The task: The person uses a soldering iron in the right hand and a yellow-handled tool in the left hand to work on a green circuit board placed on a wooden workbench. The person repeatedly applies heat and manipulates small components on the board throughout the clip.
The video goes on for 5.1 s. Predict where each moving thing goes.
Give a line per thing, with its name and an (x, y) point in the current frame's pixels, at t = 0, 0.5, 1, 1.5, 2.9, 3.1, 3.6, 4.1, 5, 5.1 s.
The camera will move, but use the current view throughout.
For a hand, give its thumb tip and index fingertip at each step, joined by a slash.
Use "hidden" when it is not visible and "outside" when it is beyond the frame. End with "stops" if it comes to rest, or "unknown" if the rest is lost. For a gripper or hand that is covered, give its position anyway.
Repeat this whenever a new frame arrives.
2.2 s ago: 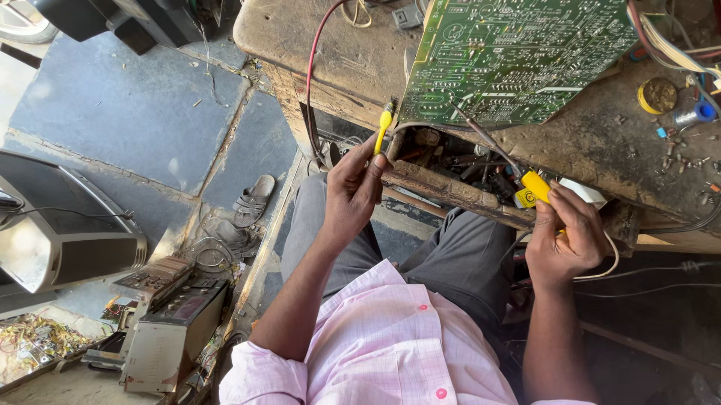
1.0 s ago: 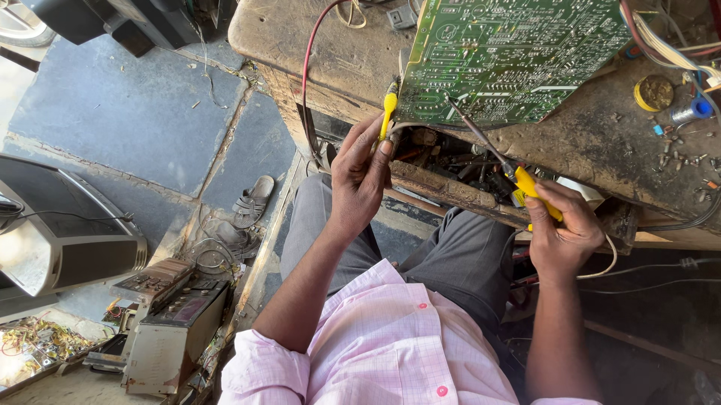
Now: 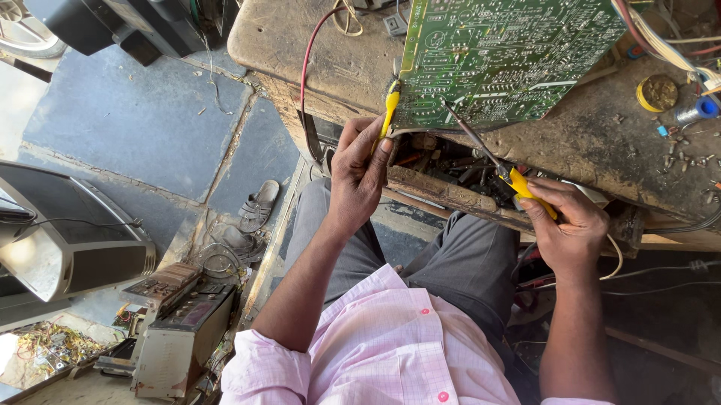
yellow-handled soldering iron: (510, 175) (509, 174) (511, 169) (510, 169) (549, 178) (535, 180) (517, 177) stops
yellow toothbrush: (389, 116) (387, 114) (385, 115) (407, 129) (414, 120) (416, 150) (356, 121) (377, 111) (391, 103) (390, 101)
left hand: (391, 144)/(394, 114) (390, 142)/(392, 111) (386, 141)/(387, 111) (398, 153)/(395, 117) (397, 156)/(417, 105) (416, 169)/(424, 135) (360, 148)/(361, 123) (382, 142)/(384, 109) (393, 133)/(393, 99) (392, 131)/(394, 98)
right hand: (523, 198)/(532, 186) (523, 198)/(533, 185) (527, 191)/(535, 181) (526, 190)/(535, 178) (564, 206)/(573, 197) (548, 205)/(560, 195) (530, 199)/(541, 191) (531, 196)/(542, 188) (538, 194)/(544, 193) (537, 200)/(543, 195)

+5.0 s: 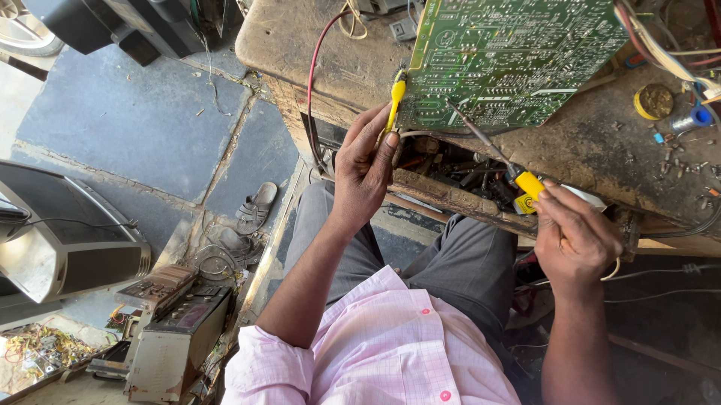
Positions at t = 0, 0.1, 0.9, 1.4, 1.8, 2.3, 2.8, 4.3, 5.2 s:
yellow-handled soldering iron: (519, 177) (517, 179) (523, 166) (520, 166) (520, 171) (522, 171) (519, 175) (536, 150) (540, 149)
right hand: (536, 199)/(542, 197) (536, 204)/(542, 200) (548, 190)/(554, 186) (538, 192)/(548, 184) (538, 194)/(547, 189) (543, 196)/(553, 190) (537, 202)/(544, 196) (560, 167)/(566, 157) (564, 166)/(571, 155)

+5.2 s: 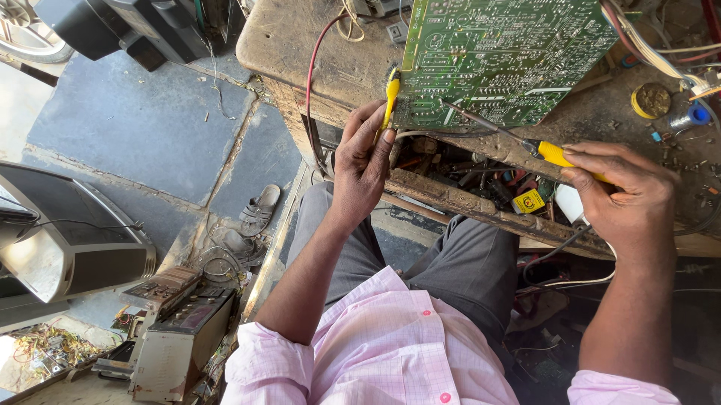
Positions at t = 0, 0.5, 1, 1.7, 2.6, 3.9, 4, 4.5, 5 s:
yellow-handled soldering iron: (540, 150) (544, 145) (546, 145) (550, 138) (610, 154) (533, 159) (530, 157) (529, 159) (524, 161)
yellow toothbrush: (390, 105) (389, 106) (382, 125) (380, 127) (405, 150) (368, 125) (373, 119) (385, 111) (386, 111)
left hand: (392, 134)/(393, 105) (391, 134)/(392, 103) (384, 146)/(378, 110) (385, 156)/(379, 119) (376, 177)/(406, 137) (373, 157)/(373, 127) (377, 151)/(377, 119) (388, 143)/(387, 105) (391, 144)/(389, 104)
right hand: (564, 166)/(570, 155) (573, 161)/(578, 145) (575, 160)/(580, 144) (583, 151)/(587, 140) (629, 173)/(639, 171) (554, 177)/(564, 176) (552, 175)/(560, 173) (549, 177)/(560, 176) (548, 180)/(555, 178)

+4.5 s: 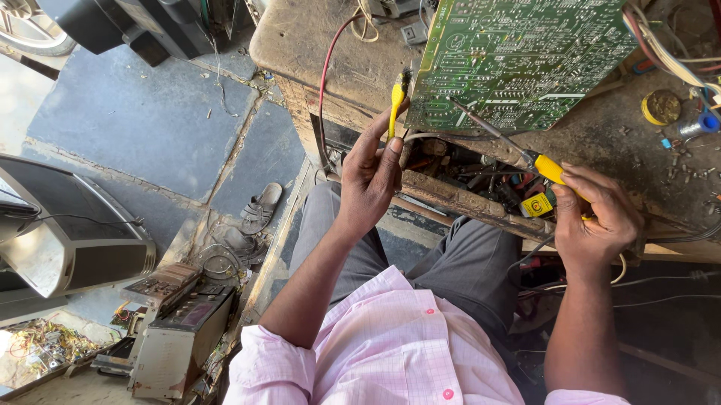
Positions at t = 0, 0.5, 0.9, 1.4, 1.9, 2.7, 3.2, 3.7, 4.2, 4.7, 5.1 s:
yellow-handled soldering iron: (535, 162) (531, 164) (521, 170) (512, 176) (522, 167) (519, 171) (510, 174) (510, 170) (518, 167) (527, 164) (529, 171)
right hand: (556, 181)/(566, 180) (554, 184)/(561, 182) (545, 191)/(549, 187) (530, 201)/(538, 189) (544, 189)/(550, 181) (544, 194)/(546, 190) (529, 201)/(537, 187) (528, 193)/(535, 181) (537, 189)/(543, 173) (549, 185)/(554, 180) (554, 197)/(555, 193)

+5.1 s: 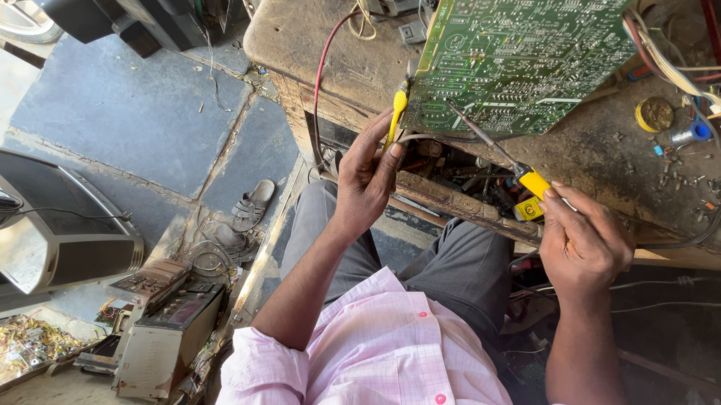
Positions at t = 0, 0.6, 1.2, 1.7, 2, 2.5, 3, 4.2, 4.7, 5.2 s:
yellow-handled soldering iron: (523, 174) (540, 166) (551, 155) (548, 153) (548, 151) (538, 150) (539, 155) (551, 148) stops
right hand: (547, 201)/(548, 197) (572, 190)/(573, 178) (598, 172)/(583, 171) (586, 173)/(585, 154) (579, 172)/(577, 161) (568, 175)/(572, 159) (565, 175)/(570, 164) (580, 167)/(584, 149) stops

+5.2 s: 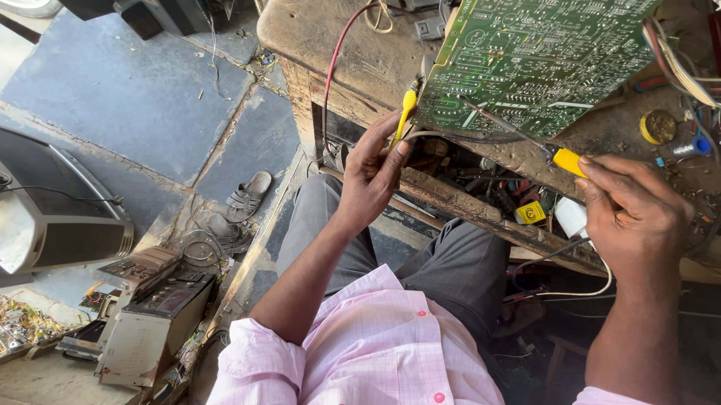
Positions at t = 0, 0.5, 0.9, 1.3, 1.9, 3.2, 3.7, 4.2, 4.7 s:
yellow-handled soldering iron: (555, 155) (552, 155) (547, 157) (539, 159) (589, 174) (536, 176) (547, 164) (555, 165) (556, 159)
yellow toothbrush: (403, 116) (403, 118) (405, 118) (426, 112) (403, 145) (391, 120) (409, 111) stops
left hand: (404, 147)/(405, 112) (407, 146)/(407, 116) (400, 141)/(401, 103) (405, 142)/(433, 103) (381, 160)/(403, 132) (392, 148)/(398, 120) (409, 140)/(412, 105) (409, 145)/(412, 109) (409, 146)/(412, 111)
right hand: (584, 175)/(587, 158) (576, 177)/(584, 157) (569, 174)/(573, 164) (560, 180)/(568, 169) (607, 193)/(614, 186) (550, 199)/(557, 191) (569, 183)/(574, 177) (582, 187)/(591, 176) (583, 184)/(592, 166)

